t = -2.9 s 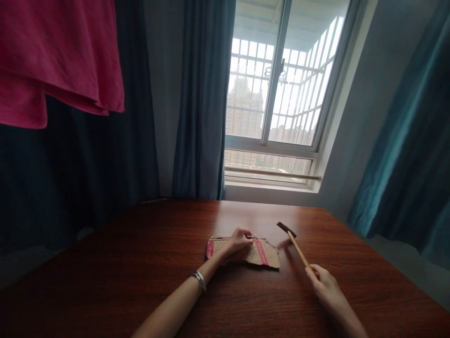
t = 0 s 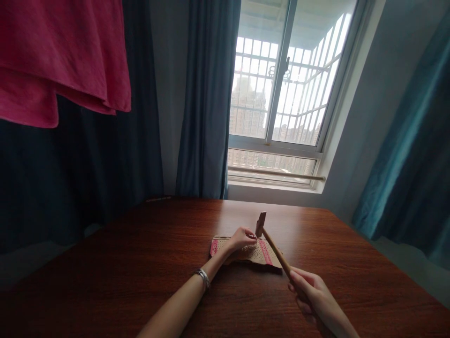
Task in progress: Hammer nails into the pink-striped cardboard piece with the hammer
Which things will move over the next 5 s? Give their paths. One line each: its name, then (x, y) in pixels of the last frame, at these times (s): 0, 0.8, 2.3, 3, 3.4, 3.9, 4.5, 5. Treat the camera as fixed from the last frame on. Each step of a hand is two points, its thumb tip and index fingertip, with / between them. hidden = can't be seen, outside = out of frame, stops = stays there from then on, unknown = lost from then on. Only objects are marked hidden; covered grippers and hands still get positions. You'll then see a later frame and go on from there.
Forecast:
left hand: (256, 241)/(256, 241) (256, 241)/(256, 241) (257, 243)/(256, 242) (257, 244)/(256, 242) (256, 244)/(256, 242) (256, 244)/(256, 243) (258, 243)/(258, 239) (241, 213)/(247, 215)
right hand: (291, 269)/(289, 283) (291, 269)/(289, 282) (291, 273)/(290, 287) (292, 273)/(290, 285) (294, 272)/(290, 284) (292, 273)/(290, 286) (294, 271)/(287, 273) (298, 273)/(291, 277)

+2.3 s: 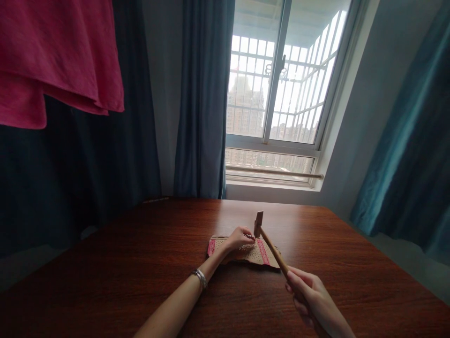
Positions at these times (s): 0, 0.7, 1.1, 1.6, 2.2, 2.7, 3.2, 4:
wooden-handled hammer: (281, 263) (282, 260) (283, 259) (280, 262) (283, 258) (287, 263) (276, 267) (178, 291)
left hand: (255, 243)/(254, 241) (255, 243)/(254, 242) (254, 243)/(254, 242) (254, 243)/(254, 242) (256, 242)/(256, 238) (239, 213)/(244, 215) (237, 224)/(234, 229) (185, 250)/(175, 262)
right hand: (288, 271)/(286, 286) (289, 272)/(287, 284) (291, 271)/(287, 283) (288, 272)/(286, 285) (291, 270)/(284, 272) (294, 272)/(288, 276) (276, 291)/(275, 268) outside/(176, 293)

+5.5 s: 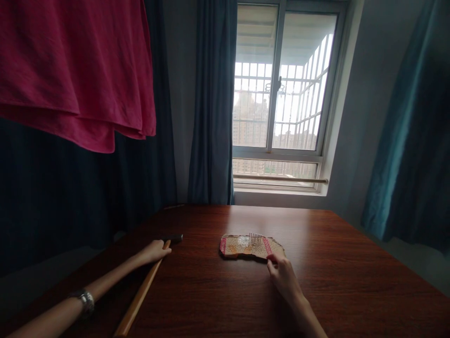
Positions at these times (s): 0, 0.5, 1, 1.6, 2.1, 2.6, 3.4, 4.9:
wooden-handled hammer: (150, 276) (156, 268) stops
left hand: (171, 249)/(163, 254) (224, 258)/(224, 245) (240, 256)/(240, 251) (243, 245)/(243, 248) (244, 247)/(244, 249) (244, 245)/(245, 246) (245, 247)/(252, 240) (248, 246)/(249, 248)
right hand: (271, 260)/(265, 260) (258, 258)/(261, 238) (258, 259)/(260, 241) (259, 258)/(259, 242) (260, 258)/(260, 240) (269, 248)/(262, 240) (268, 245)/(265, 242) (276, 254)/(267, 243)

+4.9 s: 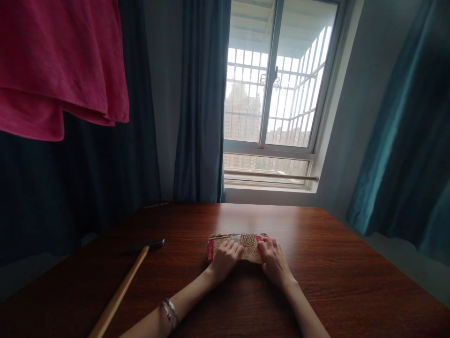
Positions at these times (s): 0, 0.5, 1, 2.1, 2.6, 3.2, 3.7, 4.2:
pink-striped cardboard piece: (245, 249) (244, 251) (244, 251) (249, 262) (258, 254) (329, 258) (348, 265) (348, 265)
left hand: (238, 251)/(240, 253) (236, 254)/(238, 255) (235, 254)/(238, 255) (240, 257)/(239, 259) (238, 262)/(242, 250) (236, 258)/(235, 258) stops
right hand: (269, 259)/(259, 247) (264, 251)/(258, 249) (269, 258)/(257, 248) (255, 251)/(253, 252) (268, 250)/(263, 246) (339, 255)/(338, 251) (363, 262)/(361, 260) (371, 249)/(374, 246)

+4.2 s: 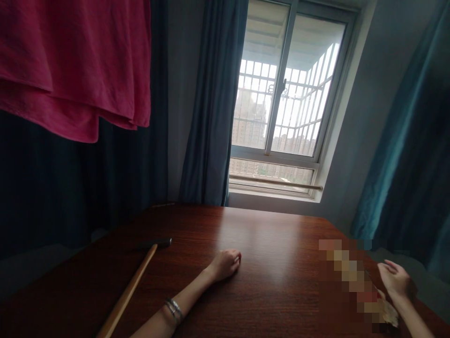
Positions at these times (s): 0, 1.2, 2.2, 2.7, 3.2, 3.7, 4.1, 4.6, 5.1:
pink-striped cardboard piece: (354, 278) (354, 278) (305, 252) (251, 238) (209, 233) (206, 235) stops
left hand: (237, 260)/(239, 261) (233, 262)/(233, 250) (225, 253)/(225, 245) (212, 237)/(208, 229) (212, 235)/(208, 223) (208, 230)/(208, 231) stops

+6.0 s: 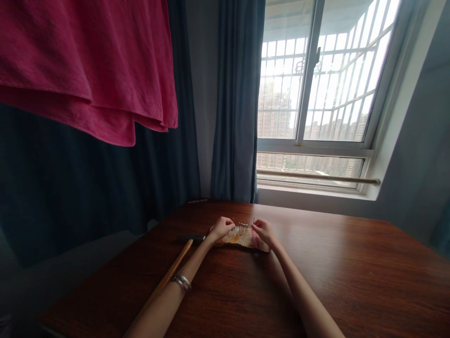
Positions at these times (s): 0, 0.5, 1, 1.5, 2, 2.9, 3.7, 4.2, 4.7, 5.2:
small metal nail: (252, 226) (243, 256) (244, 256) (244, 256) (244, 256) hidden hidden hidden hidden hidden
small metal nail: (235, 226) (233, 255) (233, 256) (233, 256) (233, 256) hidden hidden hidden hidden hidden
small metal nail: hidden hidden hidden hidden (237, 229) (238, 251) (236, 254) (236, 254) hidden hidden
small metal nail: hidden hidden hidden hidden (249, 230) (242, 253) (243, 253) (243, 253) hidden hidden
small metal nail: hidden hidden hidden hidden hidden hidden (241, 231) (239, 226) (235, 253) hidden
small metal nail: hidden hidden hidden hidden hidden hidden (246, 231) (245, 228) (243, 253) hidden
left hand: (235, 225)/(235, 229) (234, 260)/(228, 258) (238, 228)/(240, 222) (238, 229)/(239, 229) (238, 226)/(238, 228) (240, 248)/(236, 249) (240, 229)/(243, 229) (241, 226)/(241, 225) (234, 252)/(233, 249) (239, 234)/(237, 236)
right hand: (252, 225)/(252, 229) (246, 264)/(250, 260) (251, 227)/(248, 226) (249, 230)/(248, 232) (250, 227)/(249, 227) (244, 255)/(250, 254) (248, 230)/(244, 233) (247, 228)/(246, 231) (245, 251)/(246, 247) unknown

